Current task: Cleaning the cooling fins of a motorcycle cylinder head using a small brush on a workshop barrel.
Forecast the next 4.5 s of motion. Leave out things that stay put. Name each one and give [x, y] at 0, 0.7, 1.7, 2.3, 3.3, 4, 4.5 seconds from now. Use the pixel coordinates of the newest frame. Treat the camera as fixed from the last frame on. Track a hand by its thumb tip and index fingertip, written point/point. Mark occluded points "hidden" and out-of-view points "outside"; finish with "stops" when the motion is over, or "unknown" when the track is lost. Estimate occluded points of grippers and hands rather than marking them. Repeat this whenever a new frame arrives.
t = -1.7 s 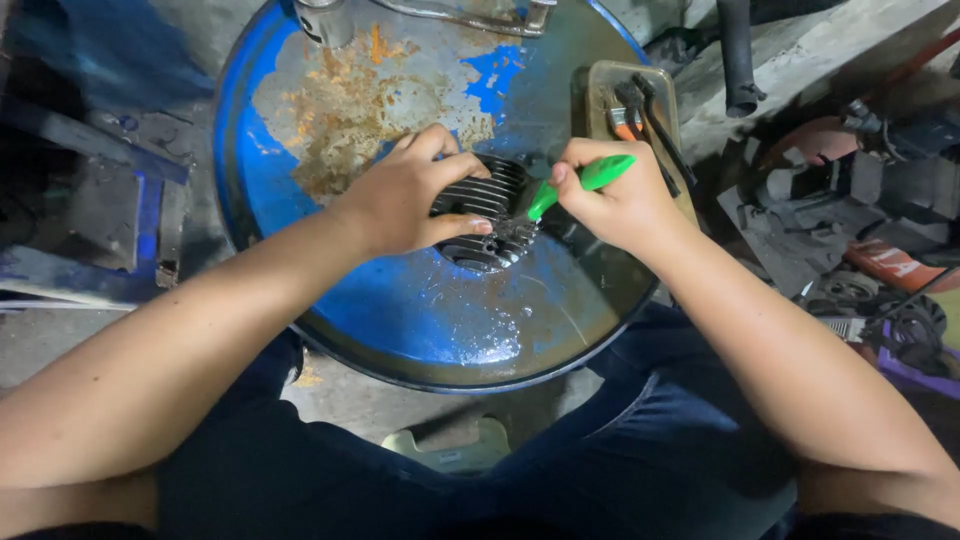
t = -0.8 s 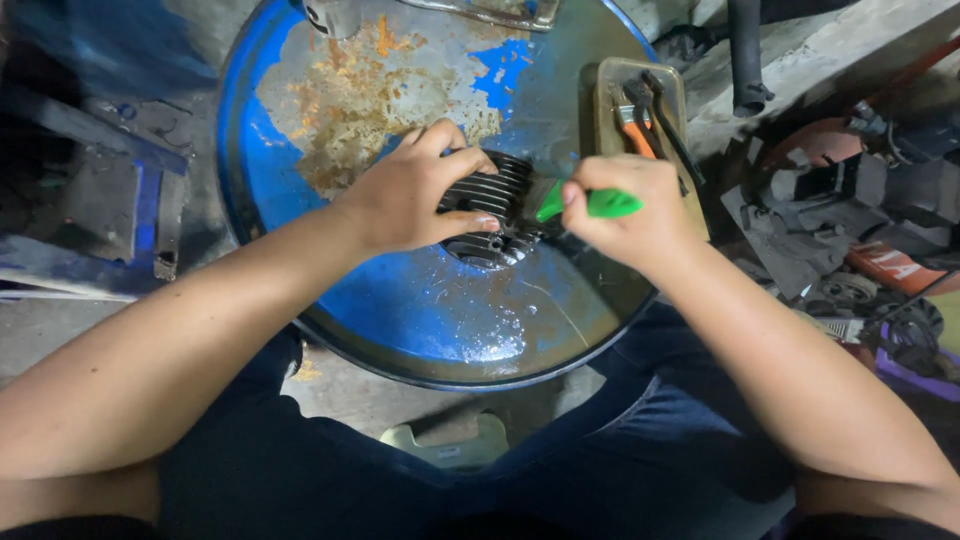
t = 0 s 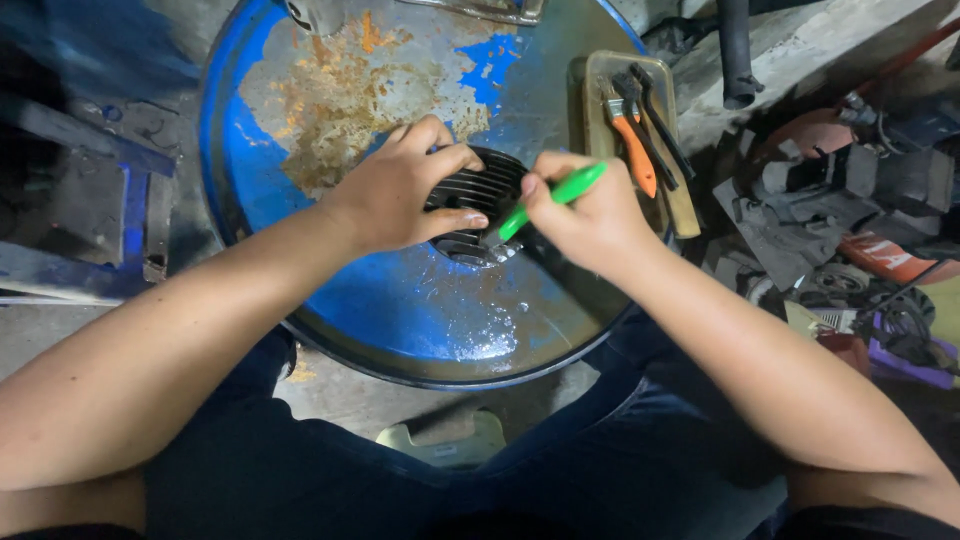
green-handled paintbrush: [534, 207] [545, 196] [548, 199] [554, 185] [541, 201] [544, 199] [550, 202]
right hand: [527, 183]/[545, 215] [530, 172]/[562, 198] [544, 178]/[554, 204] [546, 157]/[572, 187] [530, 173]/[558, 203] [529, 184]/[552, 202] [533, 192]/[554, 202]

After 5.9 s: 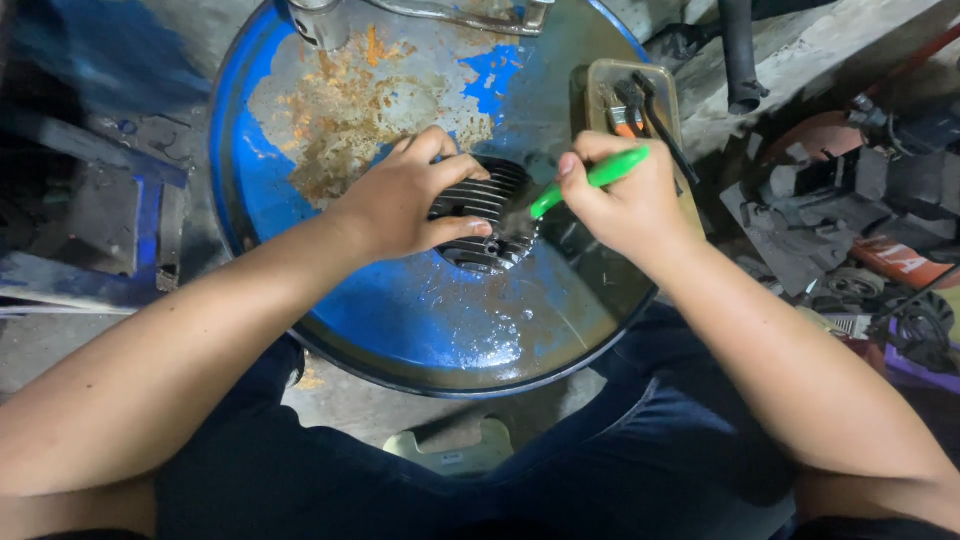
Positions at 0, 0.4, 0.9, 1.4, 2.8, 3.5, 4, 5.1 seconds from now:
green-handled paintbrush: [567, 187] [557, 203] [547, 213] [535, 226] [548, 205] [549, 212] [543, 222] [540, 228]
right hand: [564, 157]/[592, 197] [547, 180]/[578, 207] [533, 195]/[556, 214] [520, 208]/[547, 229] [537, 176]/[565, 203] [532, 194]/[555, 207] [529, 210]/[551, 218] [525, 202]/[549, 218]

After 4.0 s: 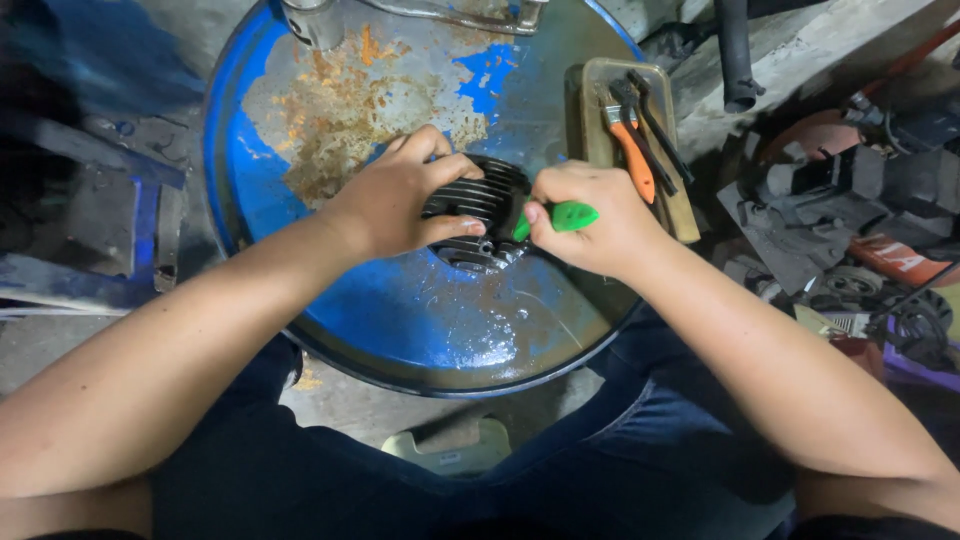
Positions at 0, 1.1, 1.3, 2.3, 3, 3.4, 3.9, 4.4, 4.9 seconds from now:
green-handled paintbrush: [537, 220] [533, 226] [544, 201] [646, 141] [729, 103] [751, 94] [670, 132] [558, 201] [559, 185]
right hand: [523, 208]/[545, 216] [518, 200]/[543, 216] [536, 181]/[556, 190] [644, 130]/[657, 140] [747, 58]/[733, 94] [797, 38]/[770, 106] [707, 70]/[674, 117] [545, 185]/[566, 198] [552, 163]/[570, 185]

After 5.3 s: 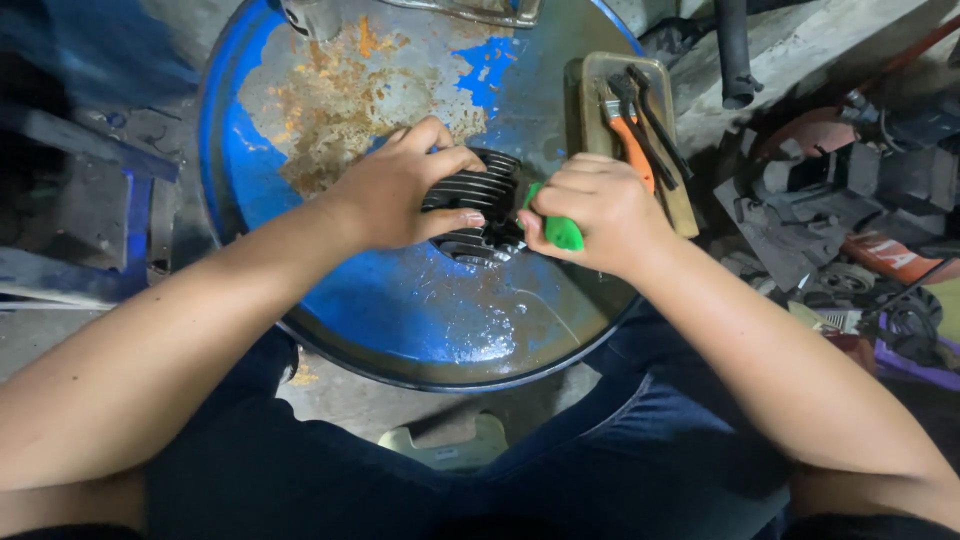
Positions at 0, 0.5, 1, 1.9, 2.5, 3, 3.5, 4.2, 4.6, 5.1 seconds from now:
green-handled paintbrush: [543, 214] [540, 203] [646, 122] [603, 154] stops
small thin black brush: [645, 137] [645, 137] [653, 128] [663, 117] [689, 108] [585, 178] [587, 192] [523, 215] [514, 217] [510, 238]
left hand: [478, 218]/[473, 174] [477, 217]/[472, 172] [475, 218]/[479, 170] [472, 219]/[473, 176] [474, 218]/[478, 168] [477, 218]/[470, 176] [480, 218]/[469, 172] [471, 237]/[469, 173] stops
right hand: [517, 211]/[546, 223] [533, 174]/[547, 211] [633, 135]/[645, 131] [634, 144]/[626, 130] [693, 118]/[712, 112] [603, 173]/[621, 168] [618, 214]/[589, 203] [500, 274]/[503, 247] [496, 278]/[504, 255] [485, 309]/[488, 271]

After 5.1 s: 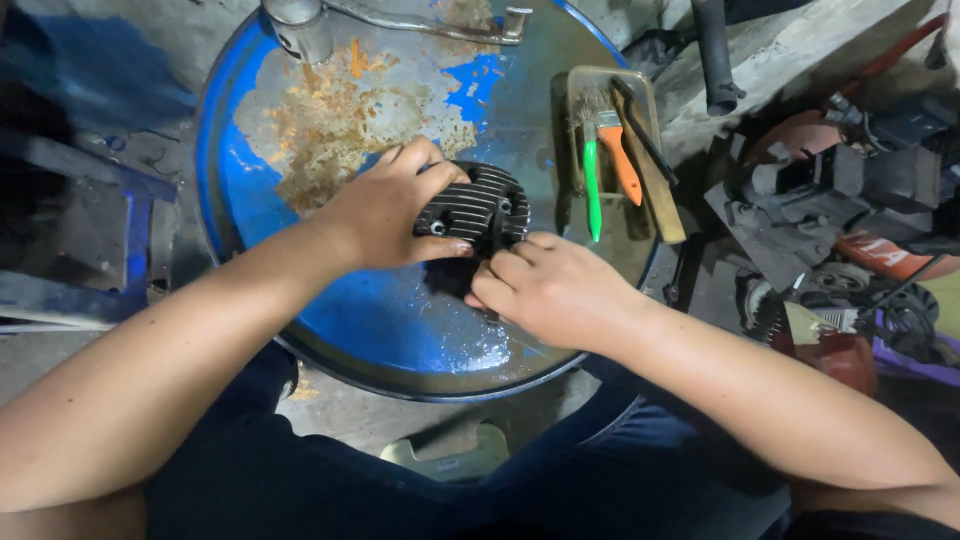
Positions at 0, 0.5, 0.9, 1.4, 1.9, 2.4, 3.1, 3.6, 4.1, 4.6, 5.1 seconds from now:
right hand: [479, 319]/[482, 282] [486, 320]/[492, 286] [472, 321]/[478, 296] [470, 308]/[483, 287] [484, 272]/[495, 265] [470, 280]/[488, 274] [474, 297]/[488, 274] [462, 311]/[475, 290] [465, 324]/[472, 297] [479, 279]/[493, 272] [483, 280]/[496, 269]

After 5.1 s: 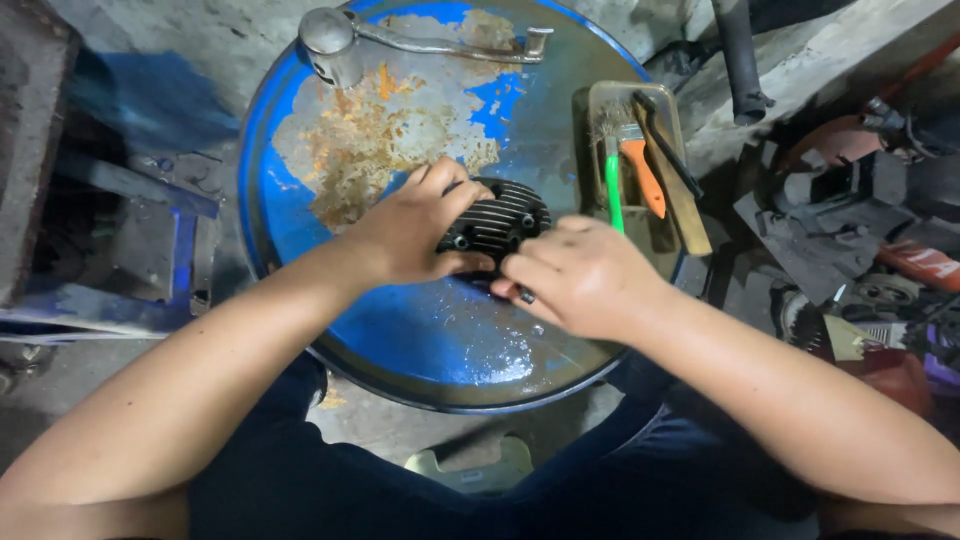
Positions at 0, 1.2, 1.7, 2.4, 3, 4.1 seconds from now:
small thin black brush: [519, 274] [503, 279] [518, 281] [509, 268] [529, 254] [515, 274]
right hand: [504, 294]/[518, 283] [485, 317]/[499, 307] [498, 304]/[514, 291] [499, 321]/[508, 310] [511, 255]/[518, 254] [495, 289]/[515, 280]

